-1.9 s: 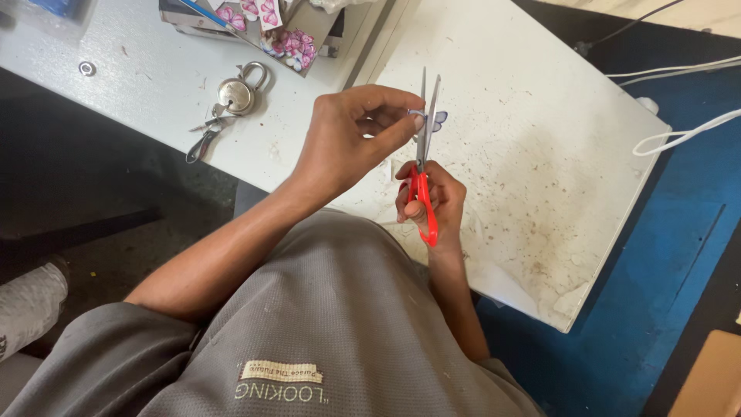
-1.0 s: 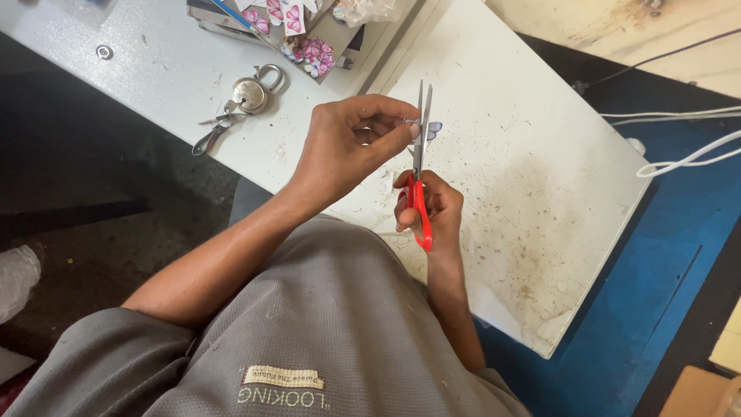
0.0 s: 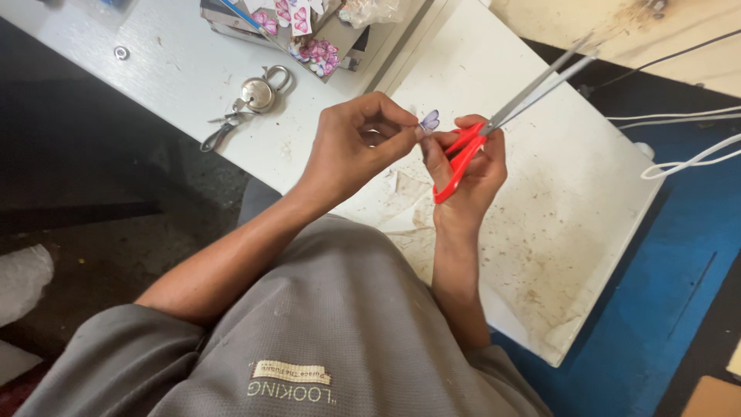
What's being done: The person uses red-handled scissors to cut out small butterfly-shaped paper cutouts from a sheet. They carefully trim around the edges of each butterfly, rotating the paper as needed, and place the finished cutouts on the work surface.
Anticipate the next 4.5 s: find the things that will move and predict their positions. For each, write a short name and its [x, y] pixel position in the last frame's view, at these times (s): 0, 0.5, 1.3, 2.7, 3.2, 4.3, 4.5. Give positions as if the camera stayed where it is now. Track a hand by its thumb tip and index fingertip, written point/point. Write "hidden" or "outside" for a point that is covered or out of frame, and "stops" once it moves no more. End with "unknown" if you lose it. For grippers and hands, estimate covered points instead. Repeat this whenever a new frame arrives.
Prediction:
red-handled scissors: [483, 131] [423, 169] [416, 164] [420, 163] [422, 176] stops
small pale purple butterfly cutout: [425, 125] [412, 106] [412, 117] [426, 124] [429, 137] stops
left hand: [416, 133]/[409, 126] [402, 117]/[402, 104] [404, 129]/[404, 107] [415, 133]/[416, 121] [419, 139]/[422, 129] [423, 143]/[423, 108] [421, 146]/[419, 111]
right hand: [427, 140]/[459, 121] [417, 201]/[399, 173] [404, 198]/[393, 170] [404, 200]/[395, 165] [404, 207]/[401, 180] [409, 215]/[403, 183] [407, 213]/[401, 184]

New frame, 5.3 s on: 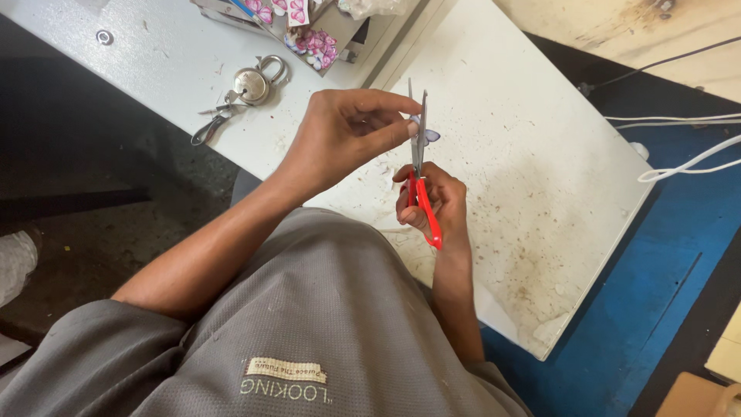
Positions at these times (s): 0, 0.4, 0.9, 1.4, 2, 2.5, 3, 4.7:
red-handled scissors: [418, 174] [416, 178] [419, 182] [420, 177] [417, 174] [415, 169] [415, 161] [373, 137]
small pale purple butterfly cutout: [423, 131] [419, 138] [425, 140] [430, 136] [426, 134] [422, 129] [415, 122] [319, 92]
left hand: [409, 129]/[415, 110] [410, 143]/[425, 112] [412, 148]/[431, 116] [413, 141]/[427, 111] [413, 144]/[423, 112] [407, 140]/[411, 110] [404, 134]/[403, 106] [309, 92]/[299, 95]
right hand: [406, 217]/[400, 180] [413, 220]/[401, 185] [425, 228]/[398, 186] [421, 219]/[398, 180] [422, 218]/[396, 179] [422, 213]/[393, 177] [416, 205]/[395, 171] [449, 247]/[472, 232]

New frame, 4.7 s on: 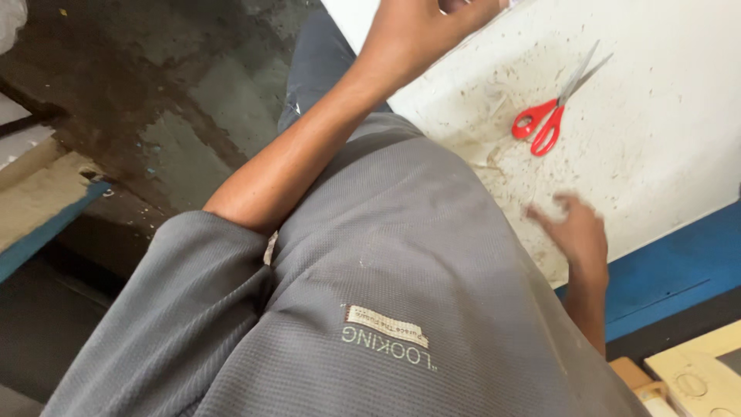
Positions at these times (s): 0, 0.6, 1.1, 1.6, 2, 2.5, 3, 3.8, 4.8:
small pale purple butterfly cutout: [507, 3] outside outside [467, 7] [474, 23] [479, 28] [498, 28] [498, 38] [515, 54]
left hand: [497, 2]/outside outside [452, 3]/outside [463, 20]/outside [466, 33]/[456, 9] [473, 35]/[463, 12] [488, 32]/[480, 13] [486, 49]/[489, 28] [505, 62]/[505, 61]
right hand: [532, 211]/[560, 201] [592, 273]/[584, 255] [513, 214]/[513, 195] [475, 182]/[474, 167] [480, 190]/[480, 182] [482, 201]/[483, 197] [480, 212]/[478, 211] [504, 54]/[494, 49] [534, 62]/[525, 58]

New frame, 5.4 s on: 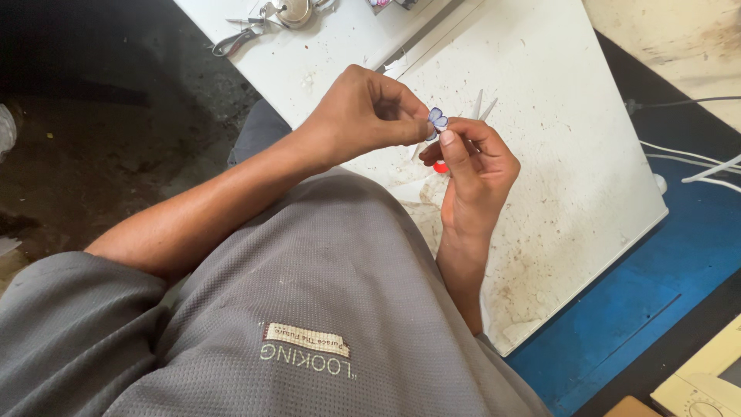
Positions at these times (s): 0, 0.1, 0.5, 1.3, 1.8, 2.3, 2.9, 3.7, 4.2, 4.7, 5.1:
red-handled scissors: [472, 130] [472, 130] [472, 130] [472, 130] [472, 130] [472, 130] [474, 144] [409, 59] [406, 49] [401, 49] [407, 38]
small pale purple butterfly cutout: [435, 123] [439, 120] [447, 122] [419, 110] [424, 105] [409, 30] [399, 32] [387, 10] outside stops
left hand: [424, 127]/[426, 124] [425, 125]/[424, 120] [432, 128]/[432, 117] [419, 121]/[414, 119] [414, 116]/[422, 98] [398, 49]/[412, 11] [397, 34]/[411, 13] [388, 14]/outside outside outside outside
right hand: [448, 133]/[446, 126] [445, 131]/[448, 127] [455, 127]/[455, 129] [570, 142]/[573, 142] [485, 144]/[486, 139] [492, 151]/[499, 145] [442, 161]/[465, 160] [389, 106]/[405, 59] [371, 105]/[392, 47] [373, 86]/[393, 41] [379, 84]/[394, 40]

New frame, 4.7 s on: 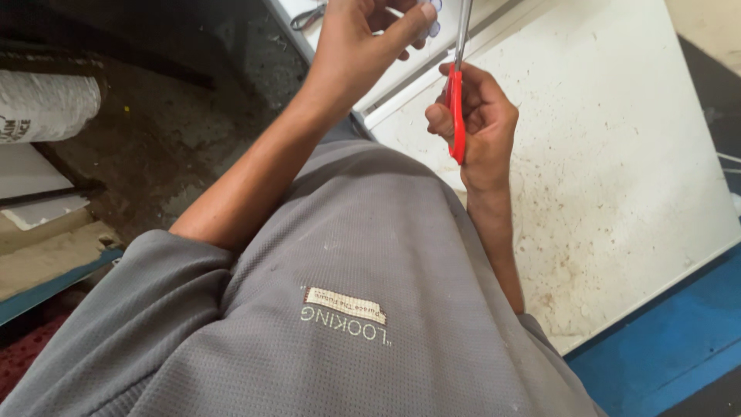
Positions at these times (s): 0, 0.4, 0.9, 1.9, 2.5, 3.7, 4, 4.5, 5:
red-handled scissors: [456, 70] [458, 64] [466, 71] [466, 78] [565, 97] [536, 137] [522, 123] [451, 58] [446, 54]
small pale purple butterfly cutout: [431, 17] [430, 16] [455, 41] [455, 50] [406, 38] hidden hidden hidden hidden
white paper piece with purple butterfly print: hidden hidden hidden hidden hidden hidden outside outside [432, 4]
left hand: [429, 9]/[425, 9] [431, 12]/outside [455, 35]/[459, 17] [458, 44]/[461, 27] [409, 36]/[413, 10] outside outside [415, 10]/outside [432, 22]/outside
right hand: [427, 108]/[444, 67] [432, 106]/[446, 66] [452, 115]/[442, 75] [451, 115]/[444, 86] [537, 119]/[537, 105] [521, 142]/[519, 146] [503, 129]/[503, 130] [437, 97]/[428, 73] [435, 91]/[425, 69]

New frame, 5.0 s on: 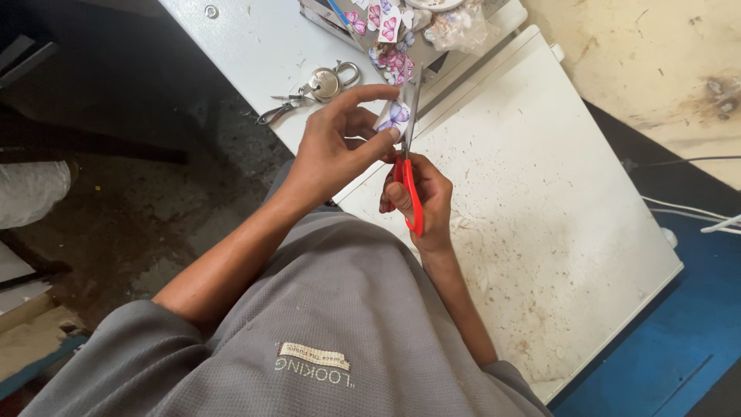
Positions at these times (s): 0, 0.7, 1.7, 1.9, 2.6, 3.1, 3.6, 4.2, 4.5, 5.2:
white paper piece with purple butterfly print: [394, 119] [401, 118] [395, 125] [393, 122] [404, 131] [402, 131] [403, 137] [400, 132] [399, 128] [405, 130]
left hand: [393, 135]/[395, 92] [402, 136]/[404, 94] [393, 142]/[396, 103] [389, 139]/[390, 94] [396, 149]/[403, 112] [393, 146]/[403, 113] [392, 152]/[405, 118] [390, 142]/[396, 103] [392, 136]/[395, 108] [398, 136]/[399, 115]
right hand: [394, 188]/[386, 158] [395, 184]/[389, 155] [393, 198]/[388, 161] [391, 200]/[389, 164] [404, 204]/[391, 167] [399, 203]/[391, 163] [404, 209]/[391, 166] [399, 207]/[392, 169] [399, 210]/[391, 173] [403, 205]/[393, 169]

